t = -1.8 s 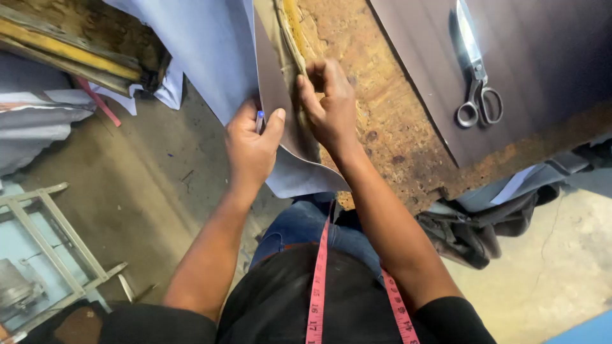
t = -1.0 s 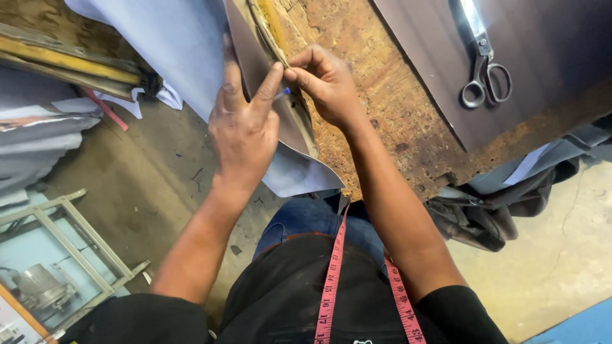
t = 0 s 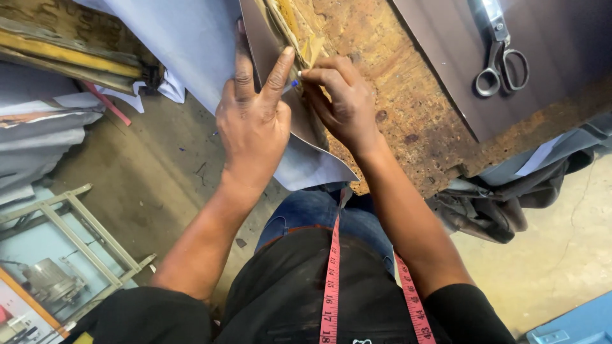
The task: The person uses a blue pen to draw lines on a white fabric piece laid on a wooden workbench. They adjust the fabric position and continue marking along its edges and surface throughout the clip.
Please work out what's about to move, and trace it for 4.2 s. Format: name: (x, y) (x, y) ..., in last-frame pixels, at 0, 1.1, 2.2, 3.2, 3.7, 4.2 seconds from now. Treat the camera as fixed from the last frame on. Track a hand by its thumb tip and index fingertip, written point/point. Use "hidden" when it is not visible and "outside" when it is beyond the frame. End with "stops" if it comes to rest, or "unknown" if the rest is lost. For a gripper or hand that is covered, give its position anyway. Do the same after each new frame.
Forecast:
blue ballpoint pen: (289, 87) (285, 88) (251, 102) (241, 105) (251, 105) (260, 102)
white fabric piece with brown reverse: (208, 57) (219, 54) (222, 67) (216, 73) (218, 72) (220, 64)
small white chalk piece: (300, 73) (322, 99) (337, 128) (345, 140) (346, 149) (335, 119)
left hand: (261, 102)/(289, 51) (260, 103)/(290, 51) (237, 110)/(255, 63) (228, 108)/(241, 64) (236, 113)/(255, 69) (243, 111)/(260, 65)
right hand: (305, 81)/(305, 73) (324, 103)/(324, 98) (340, 129)/(336, 124) (351, 140)/(344, 140) (352, 150)/(345, 150) (339, 122)/(337, 118)

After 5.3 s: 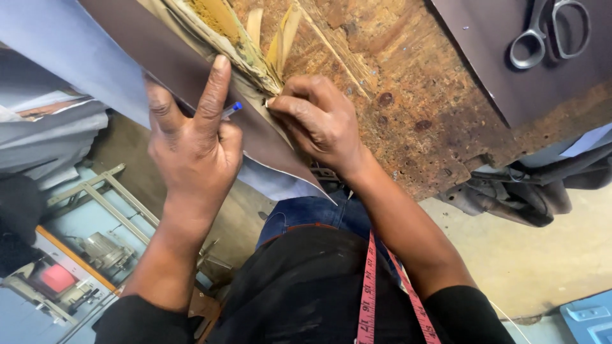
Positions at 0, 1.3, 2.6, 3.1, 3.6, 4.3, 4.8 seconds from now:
blue ballpoint pen: (229, 111) (233, 115) (265, 131) (260, 152) (291, 98) (293, 89) (291, 90)
white fabric piece with brown reverse: (134, 59) (192, 73) (190, 101) (192, 100) (183, 99) (176, 102) (172, 98)
small white chalk piece: (270, 101) hidden hidden (406, 116) stops
left hand: (210, 122)/(220, 67) (242, 105)/(216, 67) (235, 106)/(216, 69) (231, 100)/(221, 66) (255, 89)/(225, 68) (248, 92)/(225, 71) (245, 91)/(226, 70)
right hand: (273, 109)/(273, 101) (409, 110)/(415, 106) (297, 131)/(297, 132) (219, 153)/(220, 140) (249, 79)/(233, 76) (256, 72)/(238, 75) (254, 79)/(240, 81)

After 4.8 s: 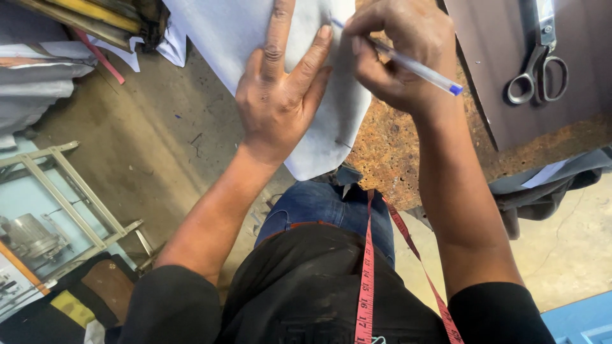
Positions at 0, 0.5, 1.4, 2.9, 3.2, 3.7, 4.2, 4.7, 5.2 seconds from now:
blue ballpoint pen: (397, 56) (398, 62) (398, 68) (336, 149) (359, 138) (392, 111) (384, 91) stops
white fabric piece with brown reverse: (263, 48) (266, 50) (264, 49) (259, 39) (276, 32) (278, 50) (278, 58) stops
left hand: (328, 58)/(330, 30) (329, 60)/(331, 38) (324, 64)/(334, 38) (309, 88)/(309, 63) (319, 72)/(330, 56) (326, 71)/(340, 55) (332, 74)/(338, 54) stops
right hand: (363, 41)/(353, 39) (365, 47)/(356, 41) (365, 48)/(356, 45) (314, 137)/(314, 117) (335, 121)/(339, 104) (382, 95)/(359, 77) (361, 67)/(355, 64) (364, 67)/(358, 65) (364, 67)/(357, 69)

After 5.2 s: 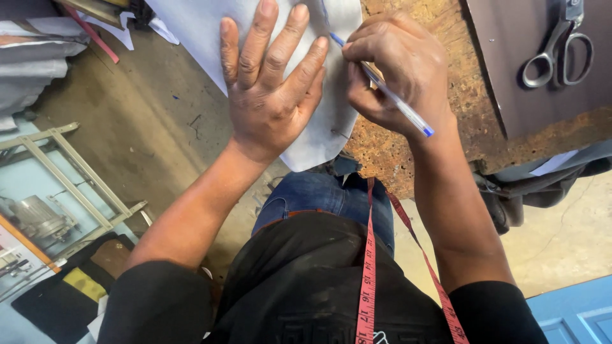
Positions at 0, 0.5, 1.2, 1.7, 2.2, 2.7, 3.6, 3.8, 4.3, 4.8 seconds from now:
blue ballpoint pen: (382, 84) (382, 84) (381, 88) (383, 92) (315, 29) (357, 18) (385, 89) (386, 93) (386, 93) (414, 102)
white fabric piece with brown reverse: (260, 43) (261, 44) (262, 43) (261, 42) (243, 22) (248, 19) (277, 50) stops
left hand: (320, 62)/(328, 42) (320, 60)/(329, 42) (322, 61)/(328, 43) (323, 65)/(318, 49) (333, 70)/(339, 45) (333, 69)/(332, 39) (330, 58)/(332, 49) stops
right hand: (355, 56)/(348, 59) (358, 55)/(350, 58) (356, 64)/(350, 65) (350, 64)/(346, 62) outside outside (361, 58)/(354, 59) (363, 66)/(358, 68) (362, 67)/(357, 66) (385, 84)/(379, 79)

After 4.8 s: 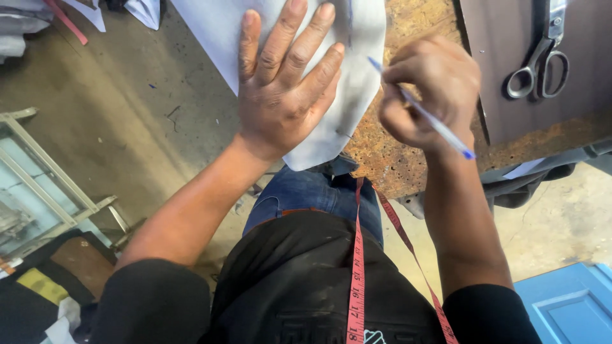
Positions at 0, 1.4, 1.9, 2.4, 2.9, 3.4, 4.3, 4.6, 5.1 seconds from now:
blue ballpoint pen: (421, 108) (405, 131) (389, 108) (387, 109) (389, 109) (388, 106) (393, 114) (406, 120) (387, 161)
left hand: (336, 60)/(344, 52) (345, 85)/(336, 65) (341, 85)/(338, 64) (342, 85)/(339, 64) (344, 85)/(339, 65) (343, 84)/(338, 65) (343, 85)/(338, 67) (343, 85)/(339, 66) (337, 86)/(335, 81)
right hand: (393, 89)/(389, 84) (388, 121)/(380, 90) (369, 87)/(368, 79) (370, 86)/(369, 85) (367, 85)/(370, 84) (369, 80)/(369, 80) (376, 96)/(376, 97) (385, 99)/(382, 103) (367, 134)/(365, 127)

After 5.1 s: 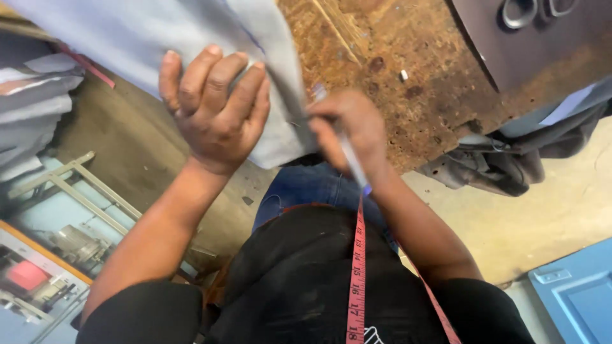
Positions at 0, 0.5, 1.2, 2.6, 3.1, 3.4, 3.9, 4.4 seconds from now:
blue ballpoint pen: (344, 143) (345, 118) (329, 97) (333, 99) (338, 102) (342, 104) (353, 105) (351, 118)
left hand: (264, 76)/(260, 72) (268, 85)/(265, 69) (267, 83)/(267, 67) (266, 82)/(266, 66) (266, 83)/(267, 67) (266, 82)/(266, 67) (265, 82)/(266, 67) (286, 105)/(276, 98)
right hand: (315, 118)/(311, 112) (323, 95)/(322, 90) (294, 81)/(292, 78) (305, 85)/(298, 85) (313, 92)/(302, 89) (311, 95)/(306, 93) (318, 105)/(315, 99) (325, 108)/(315, 96)

